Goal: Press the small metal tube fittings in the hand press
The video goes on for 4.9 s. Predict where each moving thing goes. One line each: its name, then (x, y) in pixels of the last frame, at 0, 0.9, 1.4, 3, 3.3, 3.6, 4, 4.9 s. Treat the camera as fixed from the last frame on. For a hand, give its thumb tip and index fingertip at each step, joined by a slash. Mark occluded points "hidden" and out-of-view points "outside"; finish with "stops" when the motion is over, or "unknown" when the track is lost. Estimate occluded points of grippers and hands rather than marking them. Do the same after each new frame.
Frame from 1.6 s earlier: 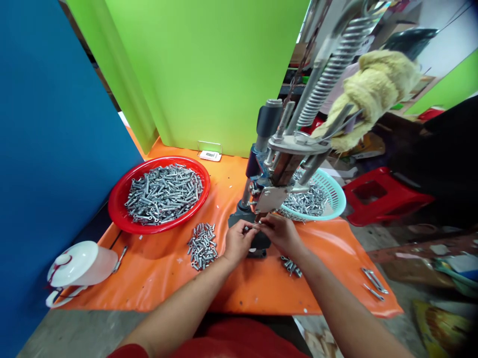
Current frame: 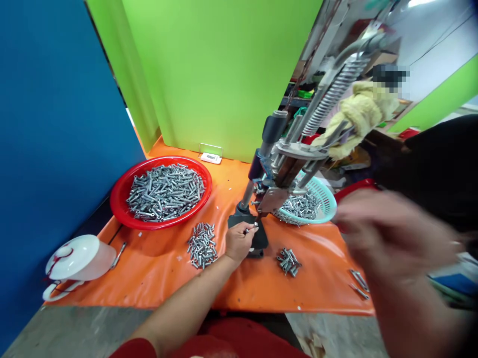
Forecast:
press lever wrapped in yellow cloth: (364, 109) (364, 109) (364, 109) (364, 109) (384, 246) (366, 258) (347, 278) (289, 246)
right hand: (331, 206)/(327, 207) (259, 223)/(260, 226) (254, 226)/(254, 226) unknown

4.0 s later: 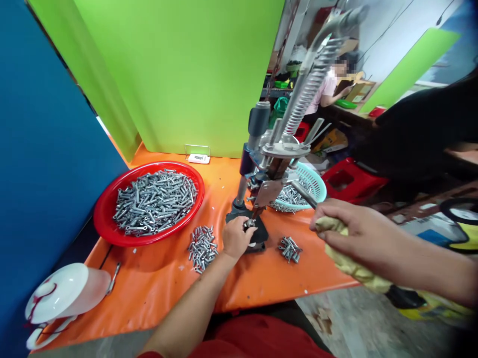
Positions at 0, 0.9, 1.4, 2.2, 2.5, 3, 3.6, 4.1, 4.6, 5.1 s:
press lever wrapped in yellow cloth: (351, 259) (290, 235) (307, 190) (343, 93) stops
small metal tube fitting: (249, 224) (251, 227) (227, 226) hidden hidden hidden hidden hidden hidden hidden
small metal tube fitting: hidden hidden hidden (222, 230) (255, 237) (254, 240) (259, 238) (260, 239) (246, 230) (248, 224)
left hand: (253, 227)/(249, 220) (257, 225)/(253, 221) (234, 229)/(235, 230) (232, 230)/(228, 235) (265, 235)/(259, 240) (271, 240)/(259, 244) (262, 235)/(259, 236) (263, 236)/(259, 237) (251, 234)/(247, 223) (250, 228)/(250, 219)
right hand: (323, 231)/(322, 231) (284, 231)/(282, 224) unknown

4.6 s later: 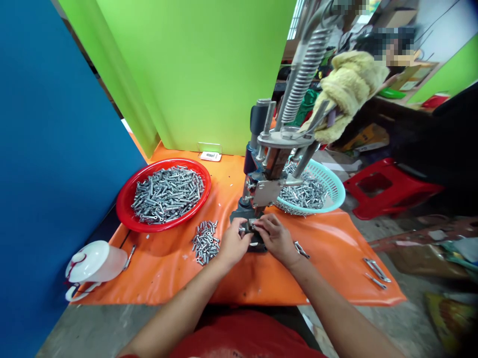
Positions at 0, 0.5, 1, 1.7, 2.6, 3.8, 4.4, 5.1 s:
press lever wrapped in yellow cloth: (349, 86) (349, 86) (349, 86) (349, 86) (349, 86) hidden (345, 261) (275, 223)
small metal tube fitting: (247, 229) (251, 223) (250, 223) (267, 262) (251, 224) stops
left hand: (252, 233)/(249, 222) (252, 228)/(253, 219) (252, 228)/(251, 221) (274, 259)/(277, 262) (255, 225)/(255, 223) (257, 222)/(258, 223) (257, 228)/(252, 218) (257, 227)/(252, 222)
right hand: (259, 227)/(254, 223) (266, 227)/(263, 219) (305, 253)/(306, 249) (284, 259)/(280, 259) (257, 222)/(259, 220) unknown

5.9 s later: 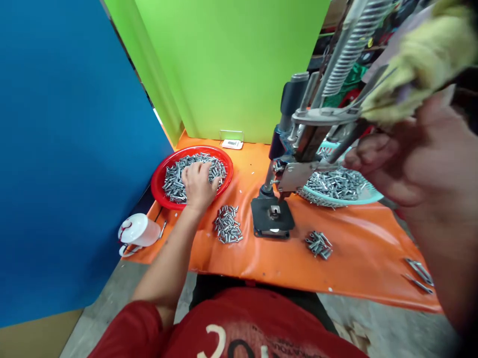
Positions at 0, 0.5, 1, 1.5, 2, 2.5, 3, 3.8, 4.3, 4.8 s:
press lever wrapped in yellow cloth: (422, 60) (416, 44) stops
small metal tube fitting: hidden hidden (279, 226) (272, 212) (274, 210) (276, 207) (275, 208) (291, 224) (275, 207) (275, 208)
left hand: (220, 177)/(214, 168) (241, 223)/(241, 225) (279, 226)/(275, 224) (272, 218)/(272, 204) (273, 212)/(278, 206) (274, 214)/(279, 211) (276, 215)/(275, 204) (291, 225)/(295, 233) (275, 212)/(274, 208) (275, 211)/(275, 210)
right hand: (462, 91)/(361, 113) (319, 207)/(315, 195) (285, 225)/(281, 223) (281, 214)/(279, 212) (291, 210)/(290, 204) (330, 238)/(328, 237) (322, 230)/(323, 231) (297, 221)/(294, 217) (284, 205)/(284, 204) (281, 207)/(281, 204)

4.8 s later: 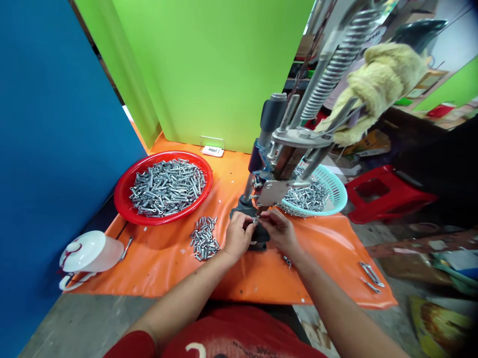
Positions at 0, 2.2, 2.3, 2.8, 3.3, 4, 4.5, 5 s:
press lever wrapped in yellow cloth: (379, 84) (346, 279) (311, 262) (285, 234) (311, 191) (375, 85) stops
small metal tube fitting: (253, 221) (255, 221) (255, 222) (254, 224) (220, 207) hidden hidden hidden
small metal tube fitting: hidden hidden hidden hidden hidden (247, 235) (250, 222) (252, 221)
left hand: (253, 224)/(254, 222) (258, 227)/(254, 220) (257, 227)/(254, 220) (259, 224)/(255, 219) (223, 216)/(224, 215) (250, 236)/(247, 236) (251, 227)/(251, 219) (251, 225)/(252, 219)
right hand: (259, 220)/(259, 217) (311, 239)/(311, 234) (308, 241)/(302, 237) (284, 232)/(282, 225) unknown

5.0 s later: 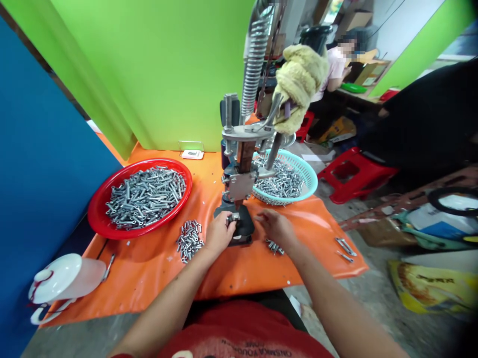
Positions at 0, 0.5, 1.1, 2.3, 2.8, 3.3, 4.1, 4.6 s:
press lever wrapped in yellow cloth: (299, 82) (299, 82) (299, 82) (304, 83) (314, 232) (320, 243) (262, 227) (273, 188)
small metal tube fitting: (234, 217) (233, 216) (232, 217) (234, 217) (233, 217) (235, 217) (236, 219) (206, 218)
left hand: (233, 221)/(234, 216) (240, 218)/(236, 213) (238, 217)/(236, 217) (238, 217)/(239, 219) (237, 217)/(239, 220) (239, 223)/(234, 213) (240, 220)/(236, 215) (210, 222)/(213, 221)
right hand: (256, 220)/(256, 218) (265, 225)/(267, 224) (234, 214)/(242, 212) (303, 120)/(289, 122) (281, 207)/(312, 216) (280, 210)/(293, 202) (260, 223)/(258, 215) unknown

